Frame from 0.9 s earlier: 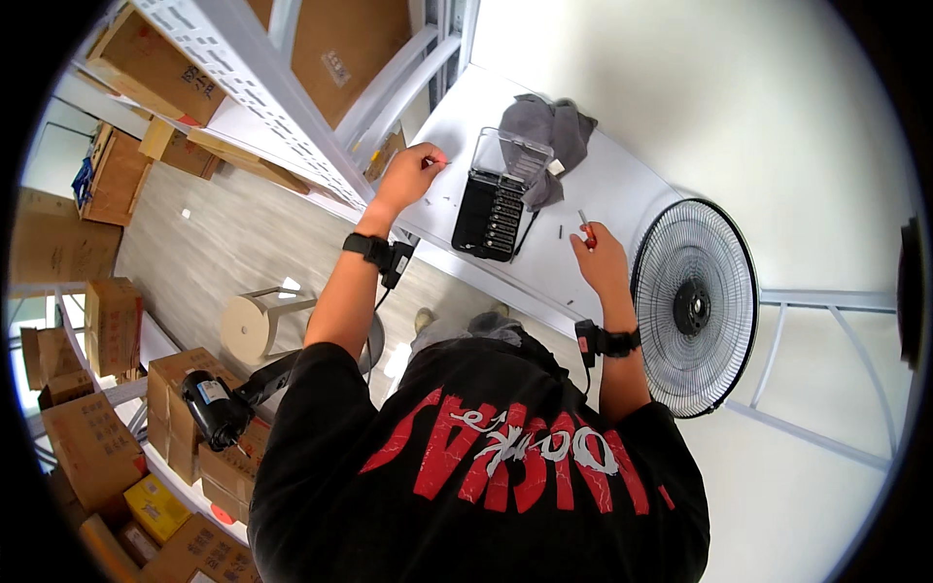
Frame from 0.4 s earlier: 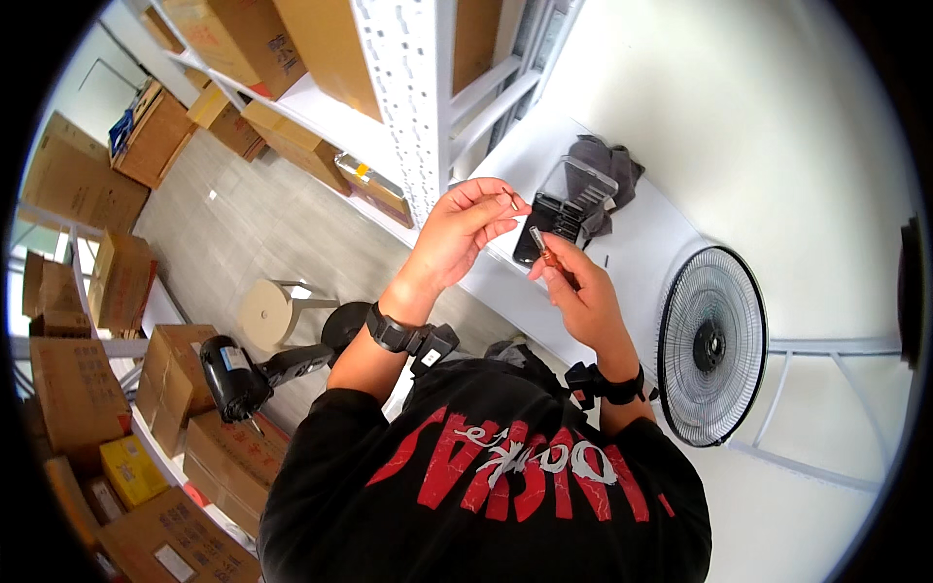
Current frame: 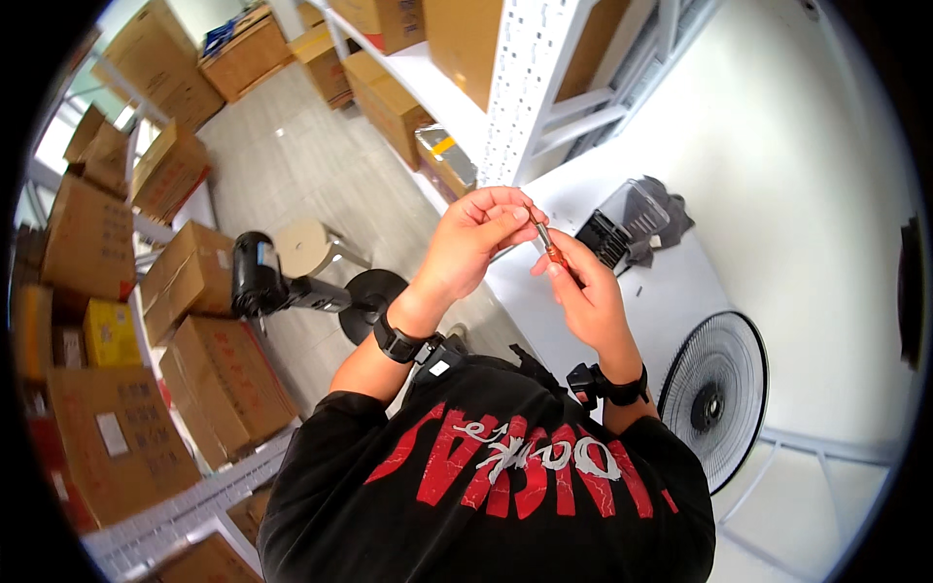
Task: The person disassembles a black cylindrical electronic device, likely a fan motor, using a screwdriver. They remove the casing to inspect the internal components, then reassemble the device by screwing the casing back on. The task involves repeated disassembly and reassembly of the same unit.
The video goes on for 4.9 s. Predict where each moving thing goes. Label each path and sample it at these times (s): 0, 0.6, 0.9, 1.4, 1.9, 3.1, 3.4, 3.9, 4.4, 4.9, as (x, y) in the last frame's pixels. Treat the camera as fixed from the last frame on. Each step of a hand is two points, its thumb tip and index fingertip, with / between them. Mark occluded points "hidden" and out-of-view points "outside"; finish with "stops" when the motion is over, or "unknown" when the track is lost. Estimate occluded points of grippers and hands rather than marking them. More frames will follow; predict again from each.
red-handled screwdriver: (558, 258) (432, 326) (359, 318) (336, 308) (310, 252) (294, 261) (295, 267) (301, 254) (297, 265) (297, 265)
small dark screw: (532, 217) (390, 316) (312, 317) (294, 320) (282, 282) hidden hidden hidden hidden hidden
left hand: (516, 208)/(527, 204) (379, 314)/(385, 310) (307, 322)/(308, 313) (291, 325)/(291, 312) (253, 283)/(233, 284) (270, 279)/(241, 290) (269, 278)/(241, 291) (271, 279)/(241, 287) (265, 275)/(240, 282) (261, 283)/(238, 286)
right hand: (550, 268)/(546, 232) (431, 339)/(406, 316) (356, 329)/(334, 312) (326, 319)/(316, 312) (299, 269)/(295, 267) (293, 274)/(290, 277) (293, 279)/(292, 279) (294, 280)/(294, 278) (287, 289)/(294, 270) (299, 269)/(298, 261)

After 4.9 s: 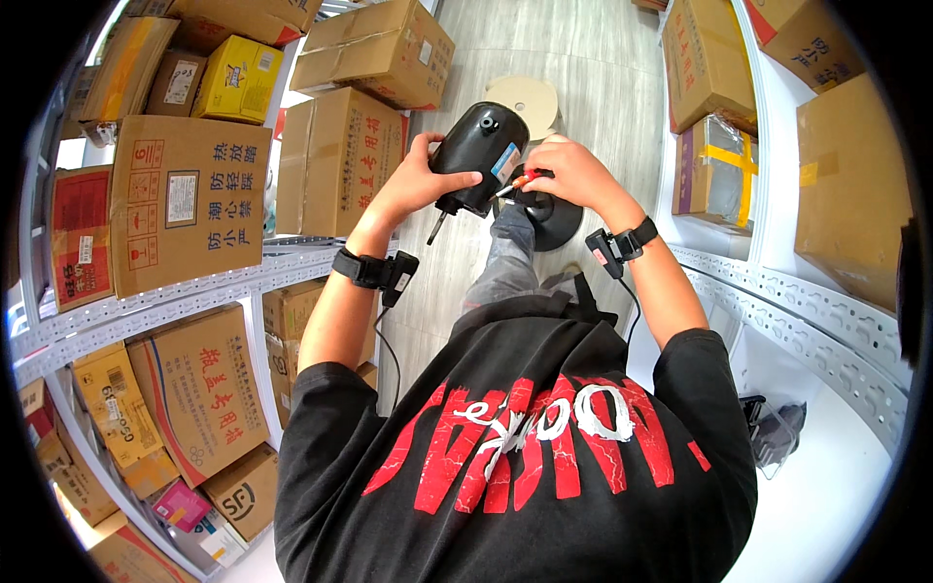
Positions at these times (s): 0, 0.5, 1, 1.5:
red-handled screwdriver: (529, 176) (532, 210) (625, 282) hidden
left hand: (478, 175)/(441, 137) (393, 214)/(384, 195) (411, 282)/(412, 285) (434, 290)/(431, 296)
right hand: (529, 188)/(535, 177) (529, 192)/(526, 193) (634, 294)/(638, 304) (607, 388)/(604, 391)

